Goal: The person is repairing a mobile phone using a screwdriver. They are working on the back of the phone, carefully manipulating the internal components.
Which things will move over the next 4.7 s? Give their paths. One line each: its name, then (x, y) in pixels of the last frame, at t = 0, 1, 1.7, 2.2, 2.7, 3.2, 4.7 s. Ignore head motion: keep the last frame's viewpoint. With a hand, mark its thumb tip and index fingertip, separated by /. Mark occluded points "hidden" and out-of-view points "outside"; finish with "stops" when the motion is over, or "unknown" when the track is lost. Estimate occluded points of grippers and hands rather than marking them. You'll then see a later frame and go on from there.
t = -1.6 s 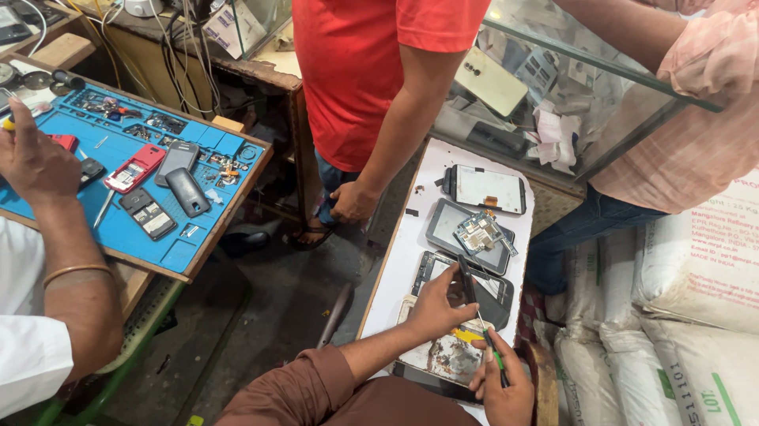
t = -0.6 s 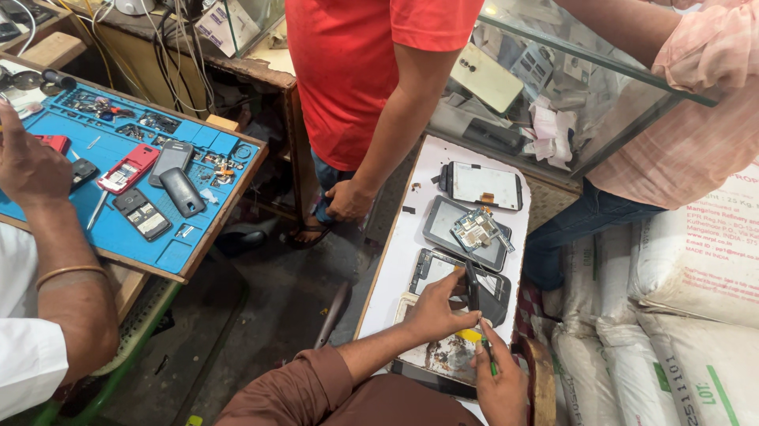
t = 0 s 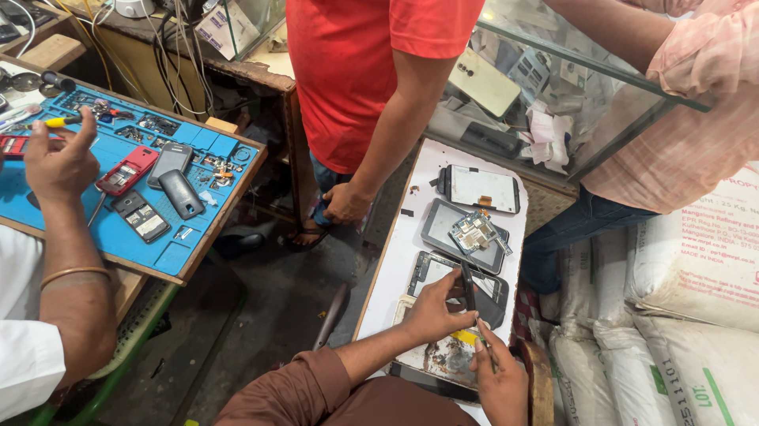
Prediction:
black keypad mobile phone: (467, 288) (469, 299) (463, 302) (453, 299) (449, 299) (445, 298) (464, 327)
green-handled screwdriver: (489, 351) (488, 366) (477, 365) (464, 354) (460, 355) (460, 351) (485, 388)
left hand: (475, 316)/(465, 268) (476, 329)/(460, 279) (469, 333)/(453, 281) (461, 326)/(443, 276) (455, 328)/(439, 276) (453, 326)/(435, 274) (480, 353)/(460, 302)
right hand: (476, 347)/(481, 323) (480, 362)/(484, 340) (469, 363)/(475, 338) (462, 357)/(467, 327) (456, 355)/(461, 327) (456, 353)/(457, 333) (475, 383)/(476, 356)

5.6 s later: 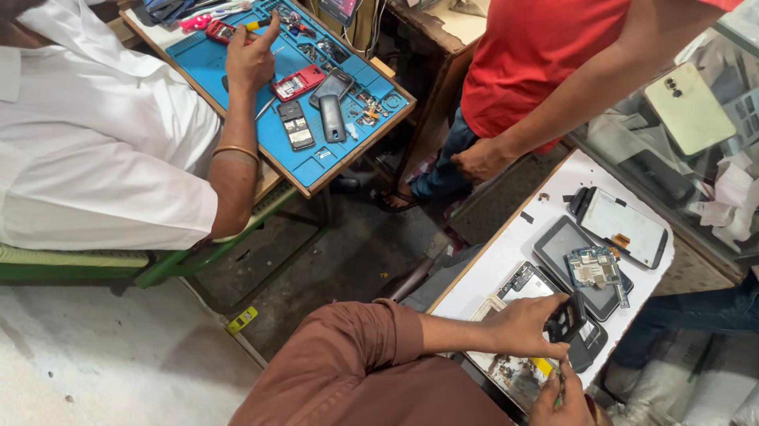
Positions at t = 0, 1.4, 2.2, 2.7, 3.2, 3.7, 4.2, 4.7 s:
black keypad mobile phone: (567, 318) (549, 304) (539, 306) (546, 305) (556, 302) (551, 300) (558, 303) (557, 298)
green-handled screwdriver: (560, 388) (549, 371) (550, 395) (549, 373) (561, 373) (553, 360) (555, 353) (560, 363)
left hand: (565, 355)/(564, 298) (556, 332)/(555, 294) (545, 335)/(551, 297) (549, 336)/(558, 300) (557, 331)/(564, 288) (555, 325)/(552, 276) (560, 331)/(555, 279) (561, 325)/(554, 276)
right hand: (555, 377)/(565, 363) (546, 363)/(561, 343) (544, 378)/(556, 360) (550, 377)/(559, 354) (557, 360)/(562, 345) (547, 350)/(554, 335) (550, 360)/(558, 342) (558, 350)/(567, 332)

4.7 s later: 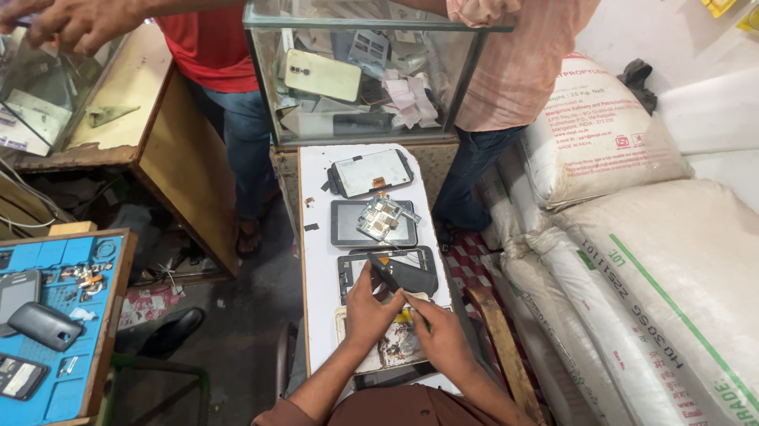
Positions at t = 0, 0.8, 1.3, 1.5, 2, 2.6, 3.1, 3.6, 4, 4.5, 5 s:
black keypad mobile phone: (384, 275) (396, 268) (398, 263) (392, 260) (402, 264) (401, 266) (393, 268) (382, 267) (380, 269) (363, 272) (354, 285)
green-handled screwdriver: (422, 319) (433, 306) (426, 301) (428, 312) (433, 302) (427, 303) (422, 308) (414, 310) (416, 315) (418, 319) (409, 328)
left hand: (401, 291)/(369, 260) (411, 285)/(381, 253) (416, 278)/(384, 249) (412, 275)/(390, 249) (417, 280)/(386, 247) (415, 282)/(384, 249) (408, 286)/(375, 252) (400, 285)/(373, 251) (396, 287)/(373, 255) (386, 287)/(363, 261) (369, 299)/(347, 270)
right hand: (413, 312)/(407, 294) (423, 307)/(413, 290) (424, 302)/(420, 282) (425, 297)/(415, 286) (423, 301)/(417, 282) (420, 306)/(417, 286) (412, 309)/(411, 288) (408, 316)/(408, 290) (405, 316)/(404, 294) (408, 323)/(405, 305) (404, 336)/(401, 312)

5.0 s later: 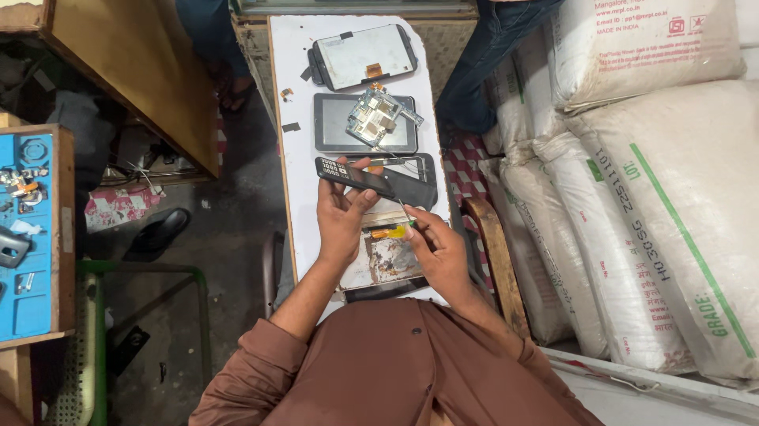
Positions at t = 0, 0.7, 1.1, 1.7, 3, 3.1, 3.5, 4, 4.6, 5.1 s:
black keypad mobile phone: (355, 178) (367, 197) (369, 202) (378, 212) (375, 212) (378, 212) (382, 198) (388, 186) (378, 201) (374, 215)
green-handled screwdriver: (414, 224) (422, 241) (421, 248) (426, 256) (399, 238) (400, 237) (416, 225) (413, 223) (446, 245) (444, 252)
left hand: (372, 192)/(346, 160) (377, 209)/(353, 173) (371, 214)/(354, 183) (386, 228)/(365, 192) (384, 225)/(362, 194) (387, 226)/(367, 196) (395, 211)/(376, 184) (397, 197)/(379, 174) (385, 211)/(364, 187) (385, 225)/(361, 200)
right hand: (408, 232)/(406, 207) (409, 239)/(403, 218) (405, 243)/(401, 224) (412, 254)/(404, 234) (402, 255)/(396, 236) (406, 254)/(397, 236) (415, 229)/(405, 214) (409, 224)/(405, 197) (432, 238)/(424, 219) (432, 245)/(425, 228)

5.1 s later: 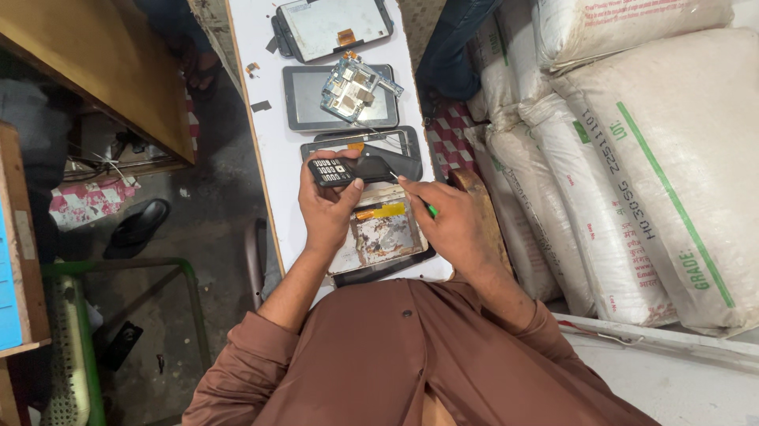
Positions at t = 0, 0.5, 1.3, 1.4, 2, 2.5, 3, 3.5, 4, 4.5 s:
black keypad mobile phone: (349, 170) (346, 176) (350, 187) (352, 187) (358, 190) (352, 189) (356, 186) (351, 180) (344, 167) (360, 172)
green-handled screwdriver: (423, 202) (424, 211) (421, 219) (422, 217) (422, 209) (417, 229) (419, 224) (400, 197) (395, 199) (418, 201)
left hand: (361, 180)/(334, 154) (357, 186)/(329, 161) (363, 199)/(340, 169) (365, 200)/(339, 169) (371, 203)/(348, 170) (364, 203)/(341, 171) (369, 202)/(346, 171) (364, 194)/(343, 164) (357, 183)/(332, 153) (374, 195)/(354, 143)
right hand: (411, 196)/(402, 179) (408, 205)/(400, 190) (410, 214)/(400, 196) (409, 214)/(398, 192) (410, 211)/(402, 199) (412, 216)/(399, 204) (406, 216)/(400, 197) (403, 207)/(397, 188) (389, 197)/(392, 166) (407, 208)/(400, 173)

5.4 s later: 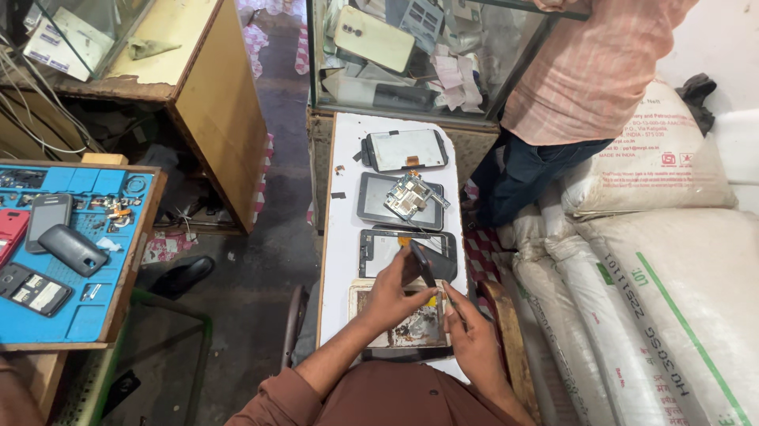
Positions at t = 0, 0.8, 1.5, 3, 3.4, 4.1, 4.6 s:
black keypad mobile phone: (422, 265) (390, 250) (395, 250) (385, 249) (383, 249) (382, 256) (386, 260)
green-handled screwdriver: (457, 311) (446, 300) (465, 300) (444, 301) (446, 303) (437, 305) (444, 318)
left hand: (436, 290)/(417, 244) (400, 264)/(394, 232) (406, 264)/(397, 233) (392, 255)/(387, 234) (388, 254)/(385, 235) (393, 268)/(380, 241) (401, 276)/(384, 242)
right hand: (446, 309)/(445, 284) (436, 307)/(439, 276) (515, 326)/(447, 270) (432, 305)/(437, 275) (432, 327)/(436, 270) (433, 318)/(436, 283) (434, 315)/(429, 293)

